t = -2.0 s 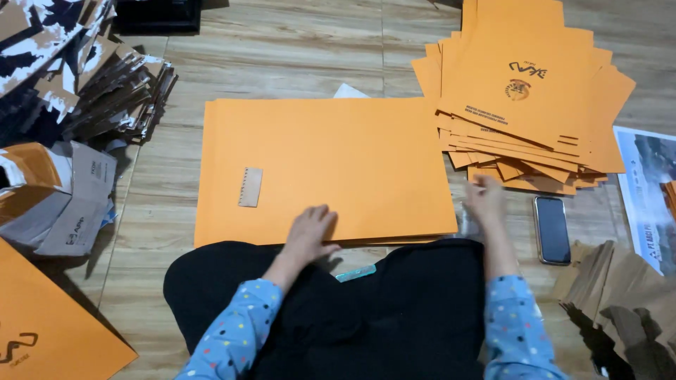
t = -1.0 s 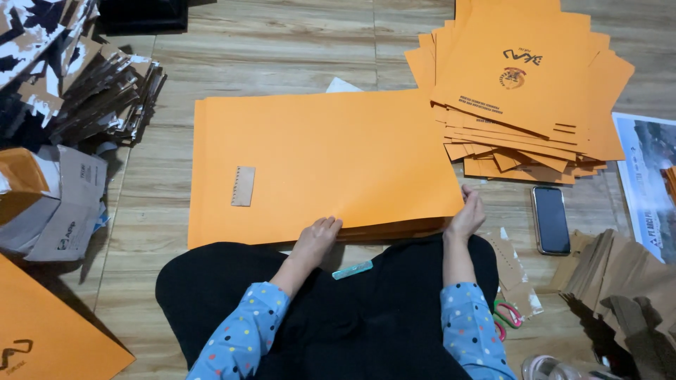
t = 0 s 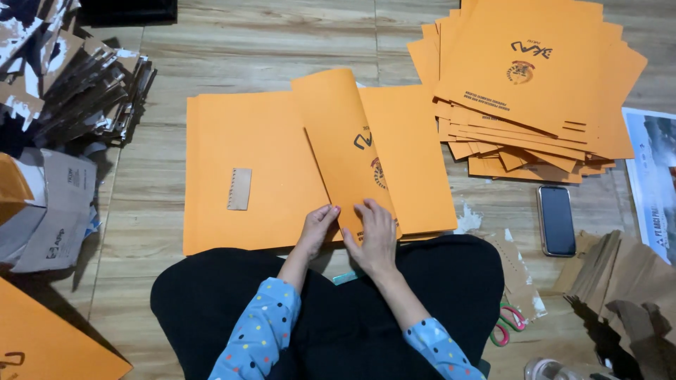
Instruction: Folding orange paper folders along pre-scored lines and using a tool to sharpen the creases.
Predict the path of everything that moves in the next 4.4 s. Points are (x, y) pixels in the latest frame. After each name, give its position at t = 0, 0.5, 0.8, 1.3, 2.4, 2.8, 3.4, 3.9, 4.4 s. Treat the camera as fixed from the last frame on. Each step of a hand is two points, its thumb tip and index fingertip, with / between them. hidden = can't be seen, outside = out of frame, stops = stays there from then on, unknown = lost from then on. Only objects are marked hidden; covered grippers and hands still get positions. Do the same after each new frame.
orange printed folder sheet: (333, 158) (338, 165) (325, 166) (327, 169) (336, 164) (413, 130) (339, 155) (331, 173) (339, 175)
folded orange printed folder: (521, 61) (521, 61) (521, 61) (521, 61) (521, 61) (521, 61) (521, 61) (515, 31) (515, 38)
small brown cardboard strip: (240, 189) (240, 189) (240, 189) (241, 181) (211, 210) (208, 217) stops
left hand: (338, 211)/(339, 215) (337, 203)/(338, 211) (319, 199)/(320, 194) (253, 204)/(252, 185) (243, 219)/(225, 206) (245, 185)/(231, 181) (234, 188)/(223, 188) (226, 197)/(221, 198) (230, 185)/(224, 192)
right hand: (347, 229)/(357, 207) (406, 198)/(391, 193) (447, 168)/(406, 180) (460, 169)/(438, 182) (455, 191)/(459, 187) (503, 197)/(512, 189) (449, 193)/(455, 187) (523, 117)/(548, 118) (552, 114)/(566, 113)

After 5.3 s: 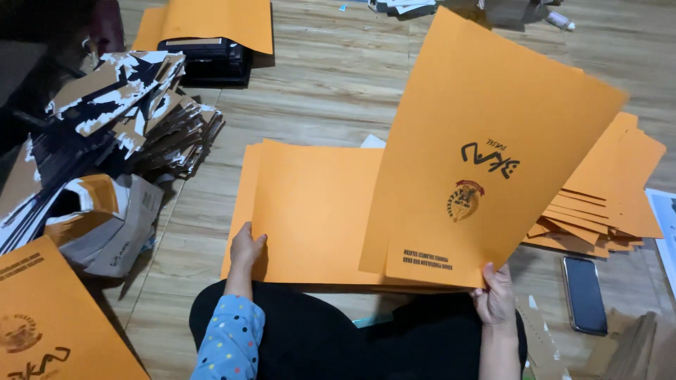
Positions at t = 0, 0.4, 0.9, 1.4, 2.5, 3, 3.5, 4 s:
orange printed folder sheet: (322, 214) (311, 213) (311, 213) (308, 213) (363, 212) (411, 207) (367, 205) (350, 203)
folded orange printed folder: (481, 164) (458, 192) (460, 185) (460, 181) (545, 92) stops
left hand: (263, 235)/(255, 229) (264, 235)/(255, 230) (264, 235)/(257, 231) (263, 234)/(257, 232) (270, 239)/(259, 232) (299, 238)/(291, 232) (307, 225)/(306, 230) (320, 232)/(318, 233)
right hand: (488, 264)/(492, 248) (483, 281)/(483, 263) (482, 277)/(483, 260) (480, 276)/(483, 260) (472, 245)/(484, 245) (535, 226)/(535, 218) (346, 261)/(345, 238) (376, 230)/(395, 207)

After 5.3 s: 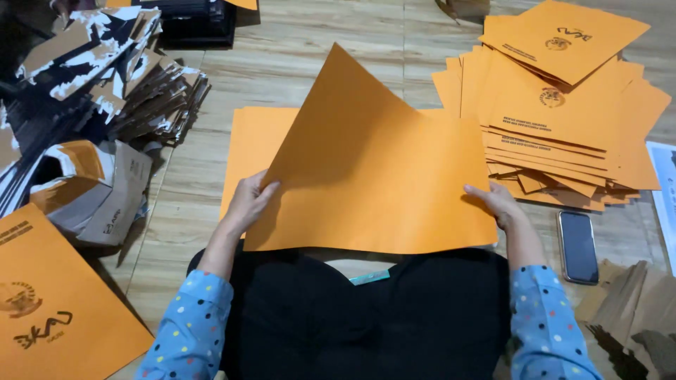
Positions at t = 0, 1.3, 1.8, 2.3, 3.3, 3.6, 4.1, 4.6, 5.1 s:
orange printed folder sheet: (370, 174) (374, 170) (358, 158) (367, 151) stops
small brown cardboard strip: (244, 208) (244, 208) (244, 208) (244, 208) (317, 213) stops
left hand: (276, 181)/(282, 178) (313, 194)/(311, 195) (322, 188)/(316, 188) (294, 193)/(283, 159) (315, 227)/(318, 196) (311, 229)/(318, 198) (311, 231)/(318, 199) (312, 233)/(318, 200) (313, 235)/(311, 195)
right hand: (467, 187)/(473, 183) (437, 172)/(439, 165) (330, 201)/(345, 182) (381, 183)/(405, 153) stops

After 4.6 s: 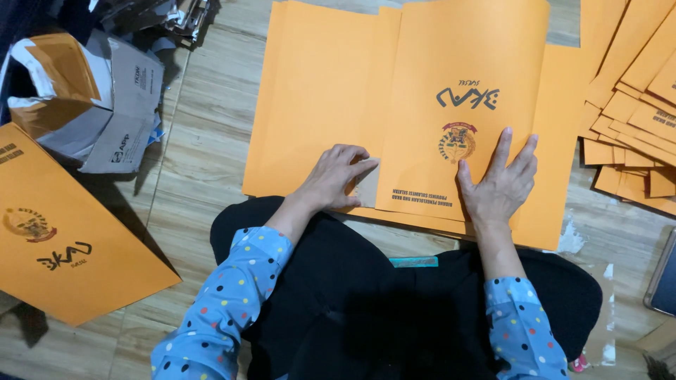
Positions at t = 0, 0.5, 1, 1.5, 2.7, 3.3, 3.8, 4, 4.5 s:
left hand: (358, 206)/(372, 165) (358, 206)/(364, 155) (359, 206)/(364, 161) (358, 206)/(363, 162) (356, 194)/(364, 158) (363, 191)/(376, 192) stops

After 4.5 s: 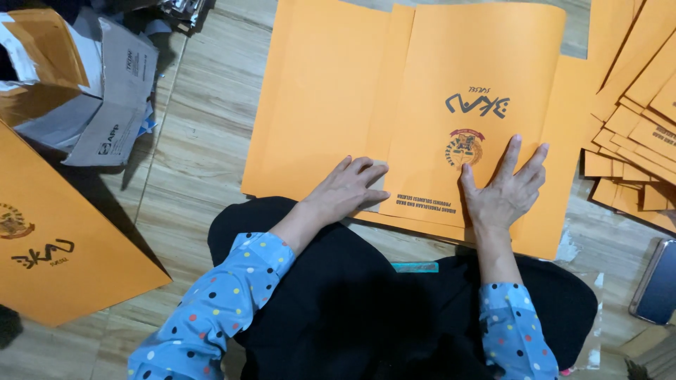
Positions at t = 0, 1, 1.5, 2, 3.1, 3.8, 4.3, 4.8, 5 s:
small brown cardboard strip: (374, 186) (375, 186) (375, 186) (375, 186) (375, 173) stops
left hand: (362, 198)/(383, 198) (365, 198)/(383, 198) (363, 197)/(384, 198) (364, 199)/(382, 197) (374, 195)/(376, 185) (375, 206)/(379, 193) (380, 215)/(381, 196) stops

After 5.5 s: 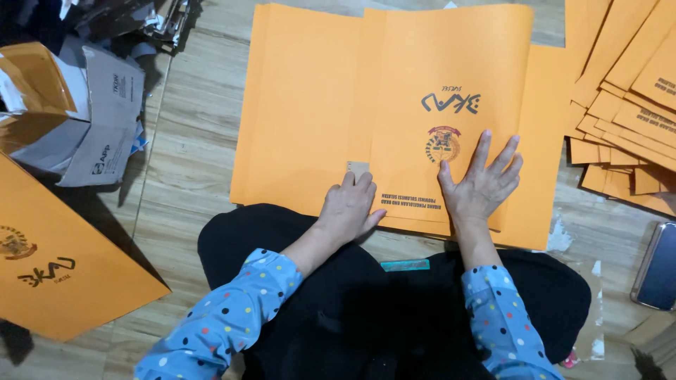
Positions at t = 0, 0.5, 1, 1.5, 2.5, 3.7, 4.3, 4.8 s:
orange printed folder sheet: (440, 116) (438, 115) (434, 116) (431, 117) (427, 127) (412, 123) (413, 114) (411, 116)
teal plastic creasing tool: (405, 265) (405, 265) (405, 265) (405, 265) (405, 265) hidden (476, 147) (516, 56)
left hand: (380, 212)/(367, 195) (407, 201)/(428, 174) (415, 186)/(449, 151) (412, 189)/(451, 152) (419, 189)/(451, 154) (458, 211)/(464, 206) (408, 199)/(438, 160) (411, 192)/(437, 163)
right hand: (442, 159)/(488, 130) (443, 158)/(487, 128) (453, 169)/(500, 147) (481, 211)/(494, 211) (513, 63)/(530, 61) (408, 259)/(407, 243) (480, 155)/(481, 144) (514, 70)/(523, 54)

